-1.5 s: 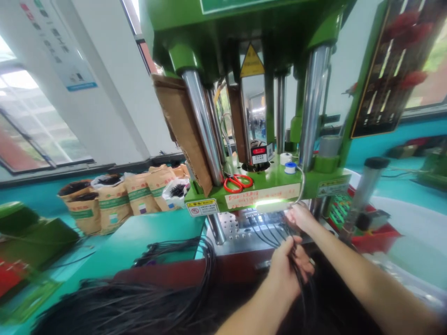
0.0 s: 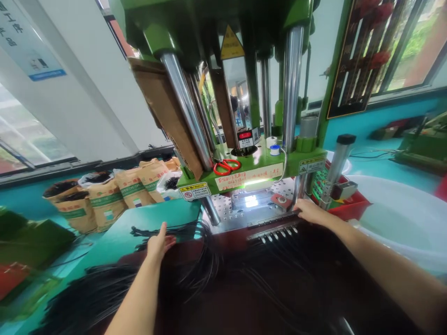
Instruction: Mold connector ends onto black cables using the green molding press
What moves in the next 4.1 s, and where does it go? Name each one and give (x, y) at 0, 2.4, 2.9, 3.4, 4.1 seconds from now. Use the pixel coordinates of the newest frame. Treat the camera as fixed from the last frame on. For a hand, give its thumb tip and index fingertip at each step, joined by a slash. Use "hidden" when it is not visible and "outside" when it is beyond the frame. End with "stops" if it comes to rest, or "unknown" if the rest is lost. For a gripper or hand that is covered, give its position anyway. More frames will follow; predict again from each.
metal connector holder bar: (272, 232) (256, 193) (255, 192) hidden hidden
bunch of black cables with connectors: (281, 259) (269, 218) (269, 216) (268, 215) (271, 218)

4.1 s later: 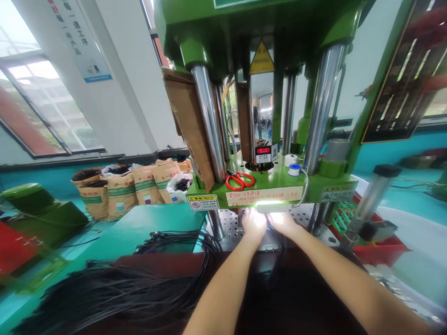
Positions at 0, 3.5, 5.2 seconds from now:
bunch of black cables with connectors: (281, 244) (281, 256) (281, 256)

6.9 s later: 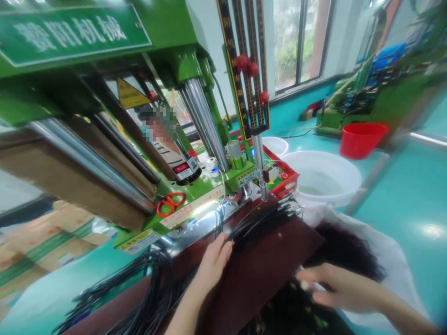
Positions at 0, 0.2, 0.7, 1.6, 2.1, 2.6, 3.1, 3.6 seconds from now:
bunch of black cables with metal tips: hidden hidden (278, 233) (265, 232) (282, 207) (274, 214) (275, 212) (272, 204)
left hand: (229, 243)/(233, 243) (231, 249)/(232, 244) (238, 262)/(246, 254) (243, 251)/(245, 251) (264, 225)/(268, 213) (270, 219)/(271, 225) (272, 220)/(273, 221) (266, 213)/(269, 219)
right hand: (318, 295)/(302, 290) (277, 259)/(263, 232) (288, 216)/(281, 216) (279, 226)/(266, 211) (286, 209)/(282, 192) (283, 208)/(279, 198) (281, 202)/(285, 204) (289, 198)/(282, 197)

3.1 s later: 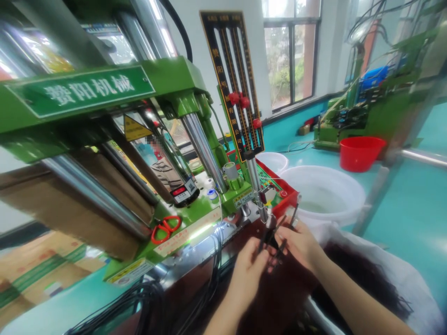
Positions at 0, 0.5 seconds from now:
bunch of black cables with metal tips: (270, 238) (268, 228)
left hand: (267, 248)/(270, 249) (262, 239)/(266, 246)

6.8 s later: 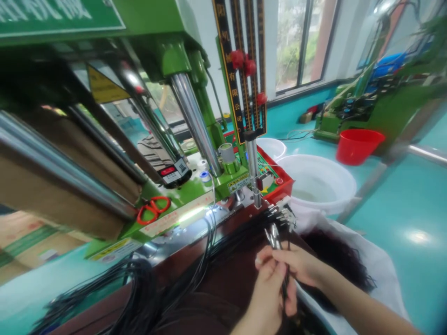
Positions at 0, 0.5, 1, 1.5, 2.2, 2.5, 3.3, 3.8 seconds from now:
metal connector holder bar: hidden hidden hidden hidden hidden (223, 216) (247, 228) (248, 227)
bunch of black cables with metal tips: (279, 256) (276, 253) (262, 246) (282, 253) (286, 282) (232, 267) (240, 272) (253, 269)
left hand: (284, 257)/(290, 265) (277, 244)/(283, 252) (263, 227)/(266, 234) (283, 244)/(285, 234) (280, 250)/(293, 263) (231, 248)/(240, 257) (247, 252)/(249, 263) (260, 251)/(260, 262)
right hand: (270, 248)/(261, 254) (278, 222)/(271, 221) unknown

